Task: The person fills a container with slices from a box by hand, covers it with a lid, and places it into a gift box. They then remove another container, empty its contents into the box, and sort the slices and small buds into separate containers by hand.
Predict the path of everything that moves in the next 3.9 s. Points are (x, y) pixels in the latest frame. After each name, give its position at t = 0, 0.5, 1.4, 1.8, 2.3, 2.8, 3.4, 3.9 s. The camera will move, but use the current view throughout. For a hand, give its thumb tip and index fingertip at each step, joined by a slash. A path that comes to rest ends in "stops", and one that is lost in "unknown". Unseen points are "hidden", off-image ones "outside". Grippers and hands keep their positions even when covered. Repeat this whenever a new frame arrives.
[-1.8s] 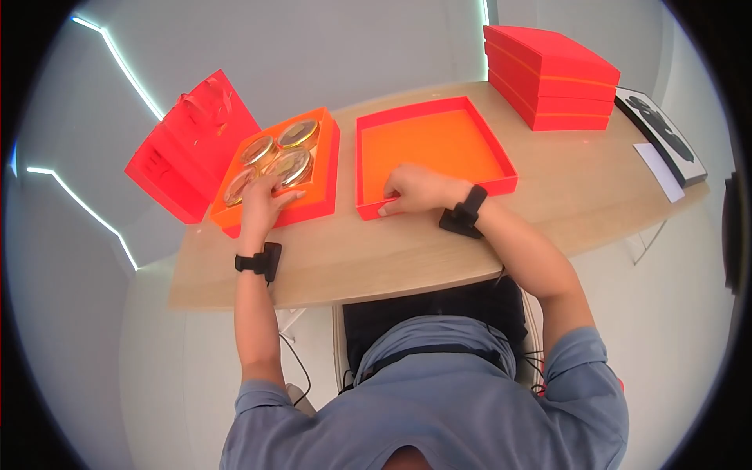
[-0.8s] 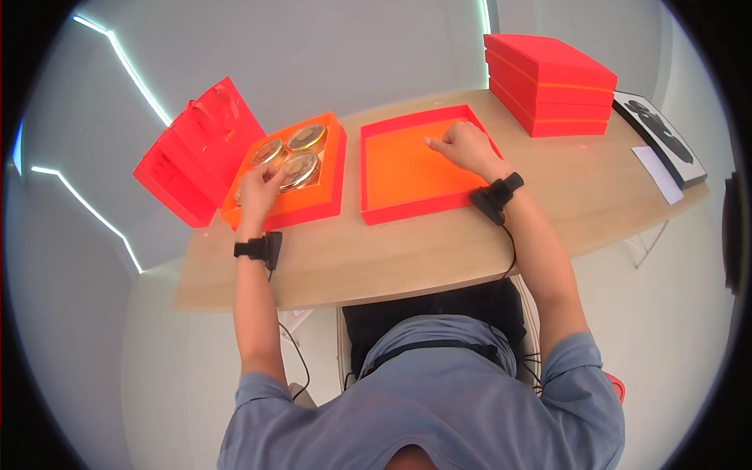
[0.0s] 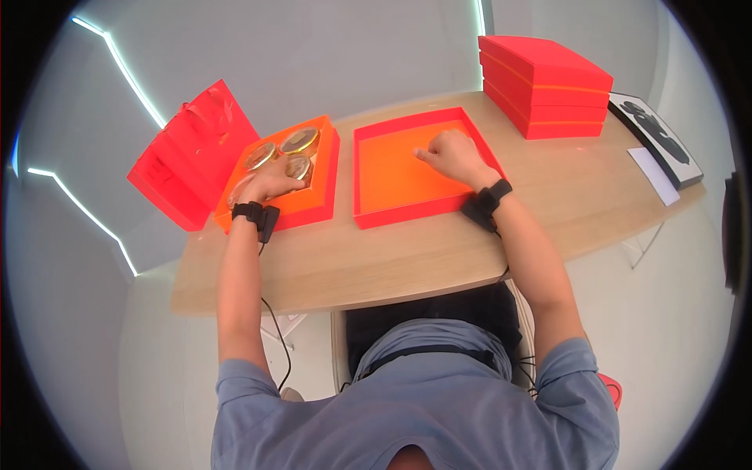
round clear container with gold liner: (296, 173) (290, 152) (404, 150) (390, 148) (387, 148) (392, 149) (386, 159) (386, 159)
clear lid with gold rim: (296, 166) (290, 140) (402, 134) (389, 134) (392, 126) (399, 119) (391, 129) (392, 131)
left hand: (298, 183)/(295, 171) (300, 153)/(292, 131) (404, 172)/(373, 117) (398, 165)/(366, 123) (399, 169)/(376, 126) (361, 128)/(381, 123) (359, 131)/(376, 132) (358, 131)/(373, 132)
right hand: (418, 150)/(450, 161) (413, 152)/(433, 159) (417, 120)/(410, 127) (388, 151)/(401, 122) (386, 143)/(403, 123) (391, 133)/(412, 118) (387, 150)/(404, 121) (389, 156)/(400, 119)

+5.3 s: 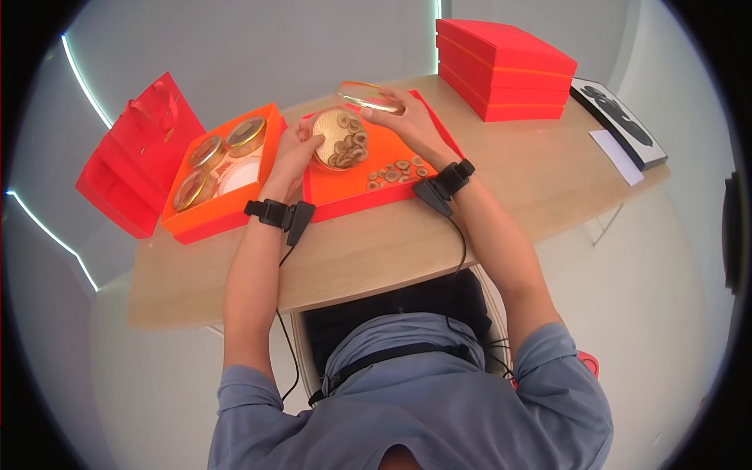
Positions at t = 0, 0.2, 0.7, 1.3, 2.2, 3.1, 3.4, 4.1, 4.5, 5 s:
round clear container with gold liner: (340, 139) (341, 129) (331, 129) (335, 133) (317, 131) (326, 135) (326, 136) (326, 137) (327, 137) (286, 141)
clear lid with gold rim: (371, 98) (379, 90) (405, 77) (396, 79) (456, 93) (461, 128) (463, 129) (473, 134) stops
bunch of round tan slices: (349, 147) (368, 170) stops
left hand: (322, 134)/(320, 120) (327, 136)/(325, 111) (320, 131)/(315, 109) (320, 144)/(319, 120) (294, 129)/(304, 128) (299, 131)/(305, 131) (300, 131)/(306, 131) (300, 130)/(305, 130) (301, 132)/(307, 132) (259, 137)/(269, 133)
right hand: (364, 114)/(384, 93) (372, 105)/(392, 88) (427, 66)/(406, 71) (420, 70)/(402, 73) (455, 93)/(462, 98) (453, 144)/(455, 122) (455, 150)/(457, 123) (458, 135)/(466, 121) (463, 144)/(460, 136) (462, 143)/(456, 126)

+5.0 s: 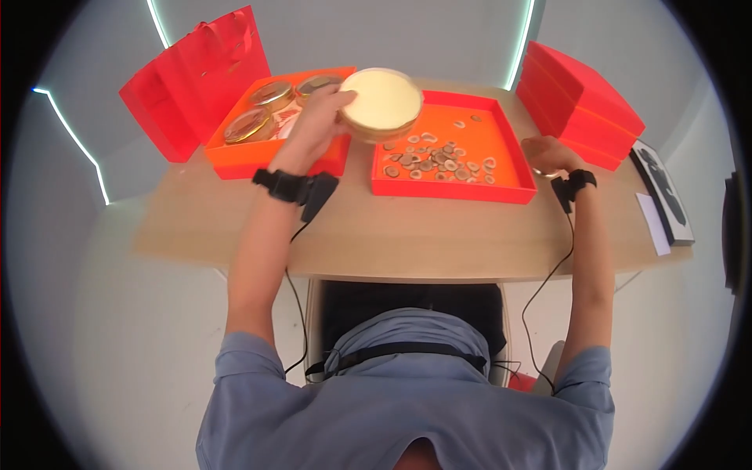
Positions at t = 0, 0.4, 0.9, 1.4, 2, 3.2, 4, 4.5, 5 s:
round clear container with gold liner: (381, 105) (286, 196) (264, 196) stops
round clear container with gold liner: (251, 129) (251, 129) (251, 129) (259, 125) (338, 91) (460, 116) (456, 129) (451, 132) (433, 114)
clear lid with gold rim: (247, 123) (247, 123) (247, 123) (256, 118) (344, 75) (472, 104) (478, 101) (479, 103) (526, 88)
left hand: (353, 92)/(360, 91) (259, 175)/(270, 176) (239, 127)/(220, 126) (271, 133)/(254, 115) (360, 98)/(341, 71) (478, 137)/(451, 97) (438, 108)/(453, 97) (431, 117)/(440, 97) (416, 117)/(419, 81)
right hand: (531, 165)/(528, 147) (527, 149)/(528, 141) (538, 127)/(545, 129) (541, 125)/(545, 130) (531, 121)/(535, 124) (472, 115)/(474, 105) (477, 115)/(479, 101) (477, 115)/(476, 103) (531, 99)/(523, 99)

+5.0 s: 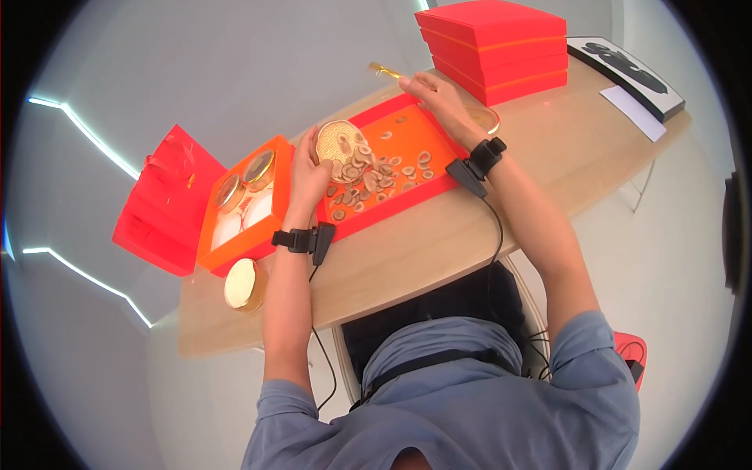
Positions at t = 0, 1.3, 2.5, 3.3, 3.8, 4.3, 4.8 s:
round clear container with gold liner: (341, 149) (344, 151) (349, 157) (360, 164) (241, 224) (220, 283) (217, 285)
clear lid with gold rim: (396, 75) (465, 116) stops
left hand: (328, 160)/(316, 127) (322, 165)/(328, 122) (336, 167)/(332, 129) (344, 169)/(342, 134) (256, 211)/(254, 185) (211, 289)/(211, 272) (206, 292)/(205, 278)
right hand: (404, 83)/(416, 80) (457, 123)/(472, 113) (392, 179)/(387, 168) (378, 142)/(380, 140) (400, 142)/(407, 132) (399, 146)/(408, 138) (399, 154)/(410, 147)

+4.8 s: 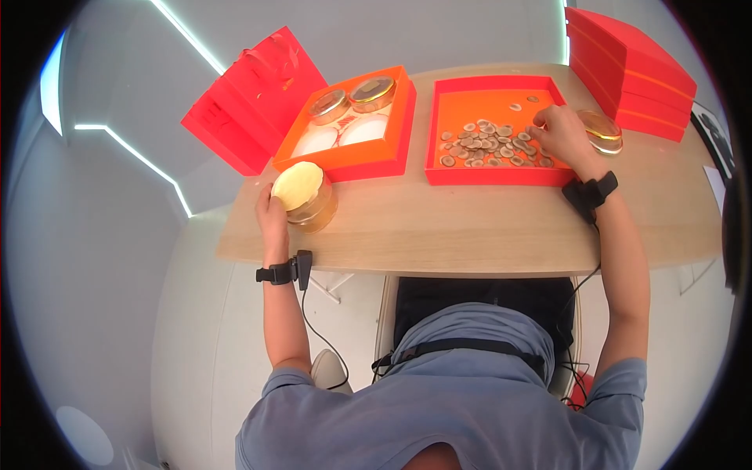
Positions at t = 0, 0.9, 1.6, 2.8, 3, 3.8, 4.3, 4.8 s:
round clear container with gold liner: (302, 192) (306, 186) (323, 189) stops
round clear container with gold liner: (374, 98) (374, 98) (375, 96) (425, 75) (499, 126) stops
clear lid with gold rim: (371, 89) (371, 89) (375, 88) (421, 61) (497, 107) (502, 104) (509, 89) (516, 78)
left hand: (275, 196)/(278, 182) (335, 204)/(292, 179) (369, 100)/(349, 83) (439, 82)/(404, 50) (508, 137)/(481, 79) (528, 141)/(473, 88) (530, 145)/(501, 103) (512, 156)/(487, 92)
right hand: (533, 131)/(544, 130) (531, 135)/(542, 133) (537, 136)/(546, 134) (521, 125)/(531, 106) (518, 114)/(529, 74) (504, 123)/(511, 98) (507, 105)/(509, 100) (526, 90)/(518, 98)

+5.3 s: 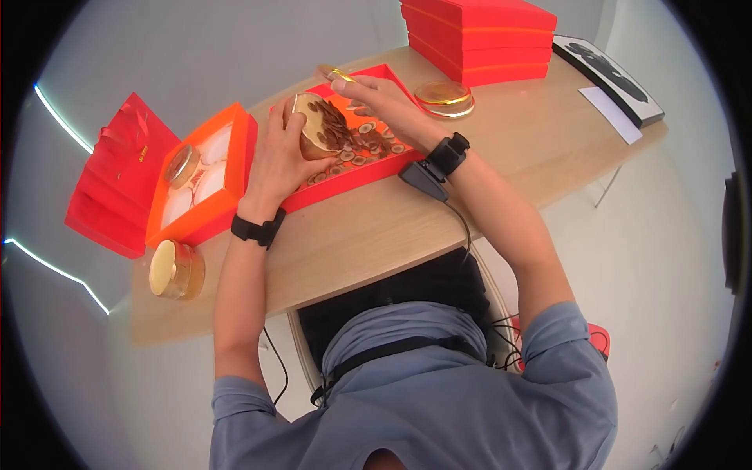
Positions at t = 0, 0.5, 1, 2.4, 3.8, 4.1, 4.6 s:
round clear container with gold liner: (317, 127) (313, 120) (306, 120) (135, 257) (150, 263) stops
clear lid with gold rim: (337, 74) (340, 73) (375, 63) (436, 91) stops
bunch of dark brown slices: (333, 126) (355, 149) stops
left hand: (329, 156)/(304, 117) (306, 152)/(306, 120) (311, 152)/(292, 116) (175, 262)/(135, 263) (150, 242)/(119, 242) (184, 137)/(173, 149) (201, 156)/(186, 156)
right hand: (337, 84)/(341, 88) (342, 83)/(337, 88) (354, 80)/(374, 64) (418, 67)/(445, 60) (415, 74)/(440, 77) (415, 73)/(444, 80) (407, 78)/(430, 74)

